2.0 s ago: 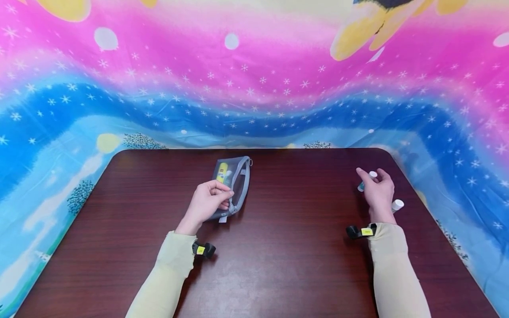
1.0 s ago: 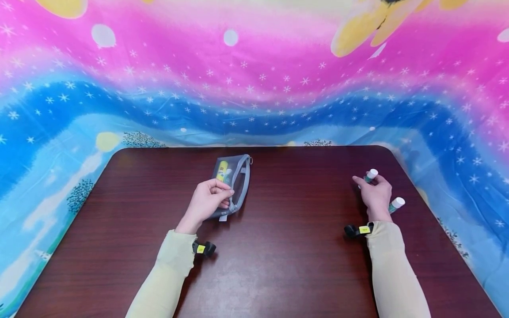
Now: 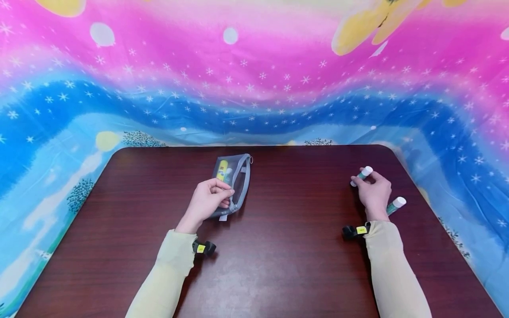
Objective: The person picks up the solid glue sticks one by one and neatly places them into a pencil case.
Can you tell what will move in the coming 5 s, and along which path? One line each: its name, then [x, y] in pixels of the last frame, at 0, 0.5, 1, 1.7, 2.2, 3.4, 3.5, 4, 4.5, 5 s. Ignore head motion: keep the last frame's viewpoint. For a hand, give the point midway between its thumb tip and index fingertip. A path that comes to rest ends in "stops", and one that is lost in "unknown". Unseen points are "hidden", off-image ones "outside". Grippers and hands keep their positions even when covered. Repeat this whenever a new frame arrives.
white and green glue stick: [362, 176] [359, 174] [360, 171] [359, 168] [355, 163] [341, 160] [340, 160] [335, 161] [331, 163] [310, 169]
right hand: [361, 173] [361, 172] [361, 170] [360, 167] [358, 160] [345, 158] [344, 159] [340, 159] [335, 161] [316, 168]

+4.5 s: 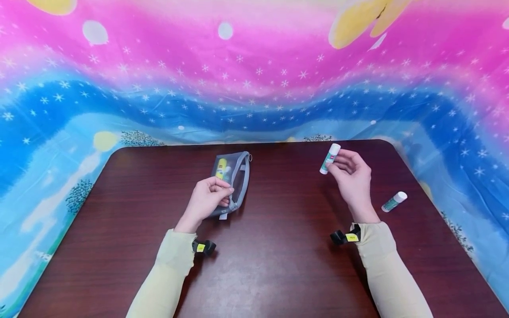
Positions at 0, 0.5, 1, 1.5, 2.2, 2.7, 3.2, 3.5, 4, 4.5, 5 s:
white and green glue stick: [330, 159] [309, 166] [297, 169] [291, 167] [279, 159] [271, 158] [261, 160] [256, 164] [250, 170] [245, 176] [237, 179]
right hand: [335, 157] [315, 164] [301, 167] [296, 166] [284, 157] [276, 156] [266, 159] [261, 162] [254, 167] [248, 173] [247, 174]

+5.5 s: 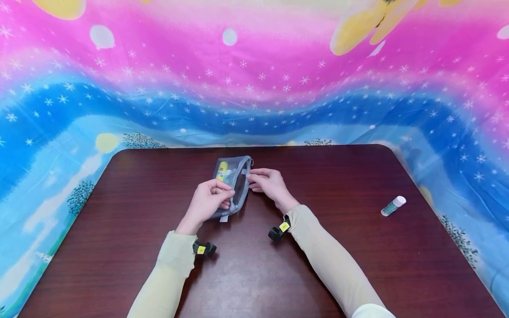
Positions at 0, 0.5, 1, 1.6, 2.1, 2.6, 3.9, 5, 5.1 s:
right hand: [251, 173] [257, 172] [264, 170] [274, 165] [286, 161] [299, 160] [332, 155] [359, 154] [364, 153]

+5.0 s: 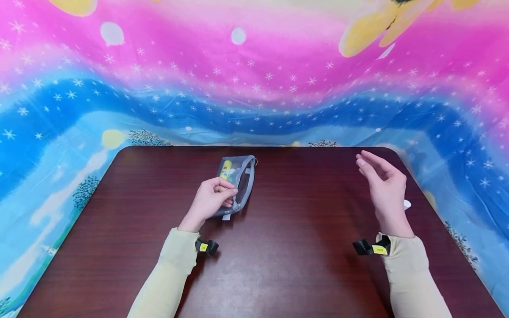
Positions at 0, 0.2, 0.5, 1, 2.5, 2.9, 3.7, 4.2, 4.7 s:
right hand: [365, 156] [370, 156] [380, 155] [397, 154] [430, 170] [432, 179] [407, 201] [402, 210] [399, 211]

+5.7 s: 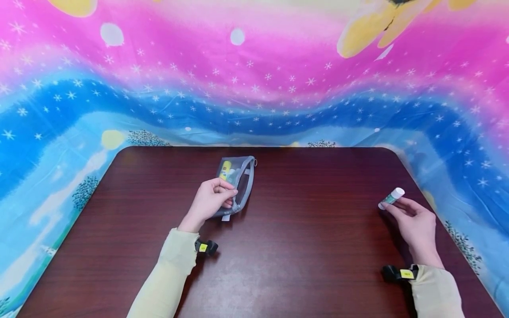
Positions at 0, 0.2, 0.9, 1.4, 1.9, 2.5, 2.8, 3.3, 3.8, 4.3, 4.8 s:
white and green glue stick: [391, 199] [391, 198] [380, 188] [372, 183] [359, 179] [342, 174] [335, 171] [321, 169] [309, 167] [298, 169] [288, 170]
right hand: [392, 202] [392, 201] [382, 192] [372, 187] [360, 183] [344, 177] [336, 174] [323, 171] [311, 169] [302, 171] [291, 172]

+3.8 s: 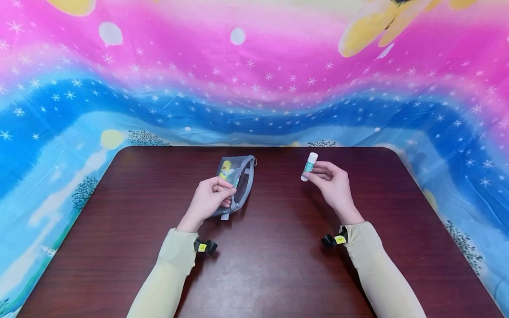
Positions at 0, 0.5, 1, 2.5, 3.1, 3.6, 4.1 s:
white and green glue stick: [309, 167] [299, 169] [288, 170] [263, 171] [255, 176] [243, 181] [243, 181]
right hand: [311, 169] [302, 171] [291, 172] [265, 171] [257, 177] [254, 175] [266, 170]

